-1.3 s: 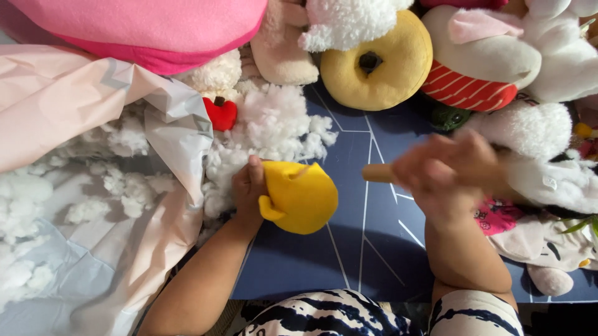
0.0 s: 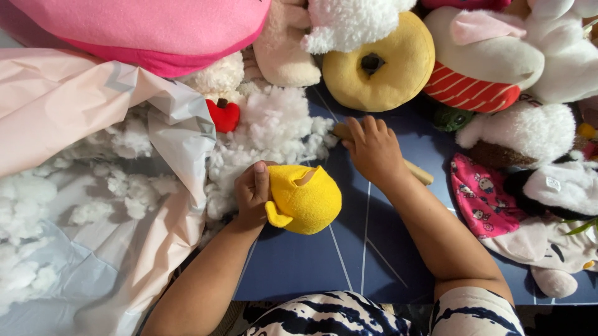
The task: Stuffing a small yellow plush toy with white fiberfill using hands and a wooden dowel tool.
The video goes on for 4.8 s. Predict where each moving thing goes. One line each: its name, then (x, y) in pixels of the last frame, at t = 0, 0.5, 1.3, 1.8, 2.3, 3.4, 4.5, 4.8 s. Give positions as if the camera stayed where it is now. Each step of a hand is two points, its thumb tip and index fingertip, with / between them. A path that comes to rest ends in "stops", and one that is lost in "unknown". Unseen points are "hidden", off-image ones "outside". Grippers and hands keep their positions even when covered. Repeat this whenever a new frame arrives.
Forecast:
small yellow plush toy: (305, 199) (299, 197) (310, 208) (308, 205) (306, 211) (313, 225) (313, 223) (313, 229)
small tuft of white fiberfill: (320, 135) (320, 135) (314, 146) (332, 147) (305, 193) (310, 205) (321, 202) (320, 210)
left hand: (258, 164)/(283, 174) (271, 168)/(288, 165) (295, 172)/(300, 176) (291, 170)/(295, 174) (294, 170)/(295, 176) (305, 186)/(310, 188) (300, 183)/(305, 192) (305, 181)/(300, 196)
right hand: (345, 145)/(350, 122) (301, 215)/(301, 179) (307, 168)/(310, 130) (329, 157)/(331, 128) (319, 189)/(303, 181) (317, 210)/(312, 208) (330, 198)/(318, 192) (330, 211)/(320, 211)

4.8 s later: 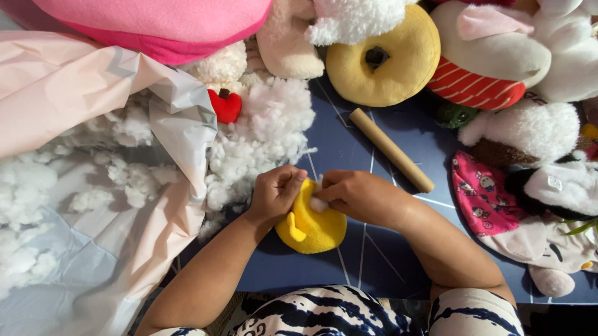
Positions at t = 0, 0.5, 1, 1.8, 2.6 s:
small yellow plush toy: (311, 221) (306, 208) (309, 217) (303, 205) (318, 228)
small tuft of white fiberfill: (319, 203) (329, 189) (331, 189) (312, 183) (323, 196)
left hand: (304, 173)/(299, 188) (287, 157)/(287, 178) (312, 204)/(300, 180) (305, 175)/(296, 166) (321, 209)/(314, 190)
right hand: (328, 203)/(318, 203) (337, 205)/(324, 199) (341, 199)/(312, 172) (320, 195)/(302, 179) (318, 202)/(311, 187)

